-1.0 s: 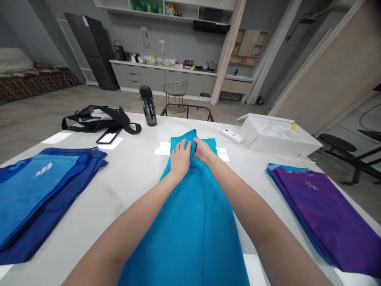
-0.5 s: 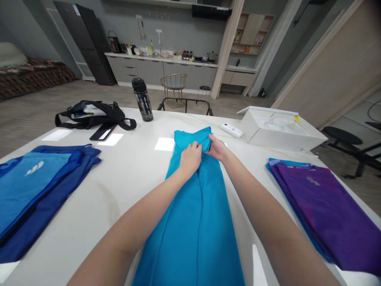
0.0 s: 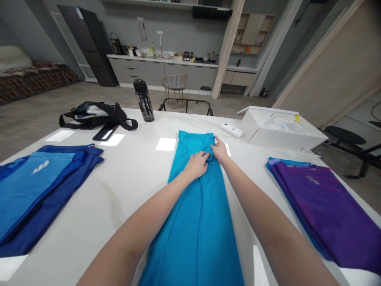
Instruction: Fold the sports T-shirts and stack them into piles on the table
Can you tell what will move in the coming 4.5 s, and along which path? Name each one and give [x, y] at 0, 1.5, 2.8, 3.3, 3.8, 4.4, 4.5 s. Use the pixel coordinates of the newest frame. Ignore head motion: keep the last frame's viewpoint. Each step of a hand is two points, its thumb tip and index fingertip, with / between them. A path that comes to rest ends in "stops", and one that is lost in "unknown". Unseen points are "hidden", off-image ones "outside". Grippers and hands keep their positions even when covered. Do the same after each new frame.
turquoise T-shirt with white graphic: [195, 193] [202, 204] [202, 213] [201, 206] [201, 211] [200, 221] [200, 225]
left hand: [207, 163]/[210, 154] [178, 234]/[181, 226] [193, 279]/[203, 250] outside/[189, 270] outside outside outside
right hand: [210, 143]/[212, 136] [176, 218]/[183, 212] outside outside outside outside outside

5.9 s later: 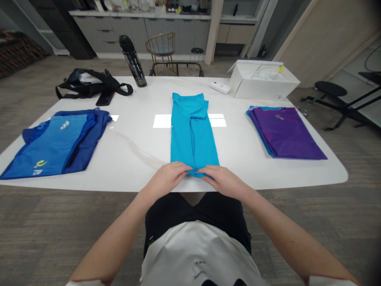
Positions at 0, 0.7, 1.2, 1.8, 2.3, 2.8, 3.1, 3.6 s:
turquoise T-shirt with white graphic: [192, 133] [193, 124] [191, 114] [191, 116] [191, 116] [191, 114] [189, 110] [190, 109]
left hand: [187, 173]/[193, 170] [188, 126]/[190, 128] [185, 92]/[186, 93] [186, 95]/[189, 93] [184, 94]/[181, 90] [187, 104]/[185, 99] [190, 114]/[192, 110] [190, 126]/[193, 119]
right hand: [203, 177]/[195, 174] [201, 130]/[195, 133] [194, 96]/[190, 97] [194, 94]/[193, 93] [196, 96]/[199, 92] [195, 103]/[198, 98] [191, 114]/[191, 109] [190, 124]/[189, 117]

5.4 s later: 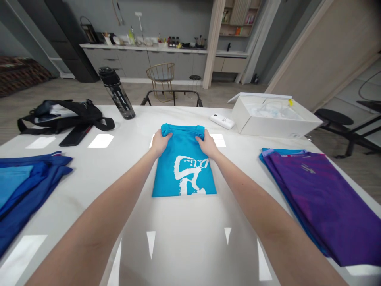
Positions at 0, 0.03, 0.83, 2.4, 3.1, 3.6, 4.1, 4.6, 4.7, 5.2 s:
turquoise T-shirt with white graphic: [184, 160] [184, 161] [222, 230] [319, 195] [312, 195] [332, 199] stops
blue Yantai Marathon T-shirt: [15, 184] [15, 184] [15, 184] [15, 184] [15, 184] [15, 184] [15, 184] outside outside [39, 196]
right hand: [197, 136]/[199, 134] [198, 136]/[200, 134] [295, 206]/[278, 178] [336, 157]/[330, 152] [322, 175]/[315, 166] [259, 194]/[252, 190] [127, 229]/[127, 228] [99, 229]/[103, 232] [74, 230]/[78, 233] outside/[7, 206]

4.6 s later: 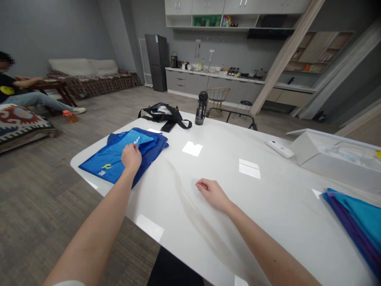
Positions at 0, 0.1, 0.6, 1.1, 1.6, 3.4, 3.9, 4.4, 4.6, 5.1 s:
blue Yantai Marathon T-shirt: [118, 155] [118, 155] [140, 156] [223, 176] [260, 210] [276, 222] [272, 223] [273, 226] [277, 227] [269, 230]
left hand: [137, 147]/[137, 147] [137, 147]/[138, 147] [166, 166]/[171, 160] [207, 173]/[215, 167] [279, 222]/[288, 214] [251, 202]/[244, 185] [238, 186]/[233, 185] [250, 205]/[242, 201] [247, 197]/[237, 194] [247, 200]/[239, 181]
right hand: [197, 184]/[195, 188] [185, 178]/[184, 182] [168, 153]/[171, 152] [280, 186]/[283, 184] [296, 226]/[288, 220] unknown

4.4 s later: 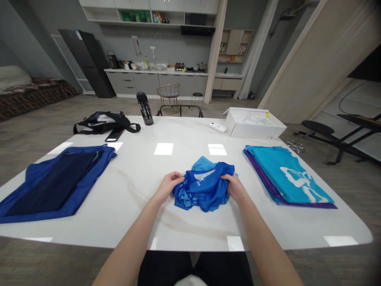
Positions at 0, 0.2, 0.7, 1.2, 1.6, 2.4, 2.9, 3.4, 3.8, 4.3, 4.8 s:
blue Yantai Marathon T-shirt: [204, 185] [205, 184] [201, 189] [199, 185] [195, 187] [194, 205] [187, 171] [187, 184] [185, 183] stops
left hand: [185, 177]/[182, 177] [182, 172]/[178, 173] [180, 174]/[177, 163] [176, 171]/[162, 152] [156, 167]/[150, 156] [126, 187]/[124, 180] [153, 128]/[155, 118] [164, 158]/[165, 152] [144, 153]/[142, 151] [167, 149]/[168, 150] [174, 142]/[172, 140]
right hand: [221, 175]/[219, 171] [227, 172]/[223, 171] [224, 181]/[217, 167] [231, 181]/[226, 179] [236, 173]/[231, 174] [258, 181]/[253, 186] [223, 121]/[223, 119] [210, 158]/[210, 153] [214, 159]/[217, 154] [203, 151]/[203, 149] [192, 142]/[195, 139]

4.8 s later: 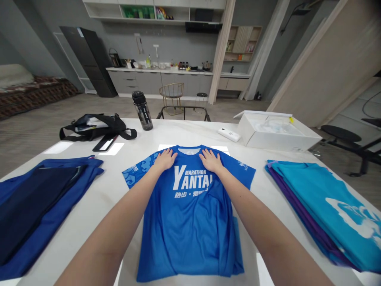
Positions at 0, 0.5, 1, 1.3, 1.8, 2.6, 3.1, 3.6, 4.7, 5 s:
blue Yantai Marathon T-shirt: [189, 207] [190, 194] [191, 194] [193, 198] [191, 203] [191, 214] [193, 218] [198, 236] [193, 257] [196, 254]
left hand: [176, 153]/[174, 151] [180, 155]/[179, 148] [187, 221]/[184, 201] [170, 243]/[165, 223] [167, 233]/[157, 219] [157, 249]/[140, 227] outside/[139, 248] [180, 267]/[182, 255] outside outside
right hand: [200, 155]/[202, 150] [200, 152]/[202, 146] [211, 212]/[212, 196] [221, 248]/[227, 229] [210, 243]/[210, 224] [233, 238]/[231, 233] [236, 279]/[232, 240] [251, 262]/[256, 275] outside outside

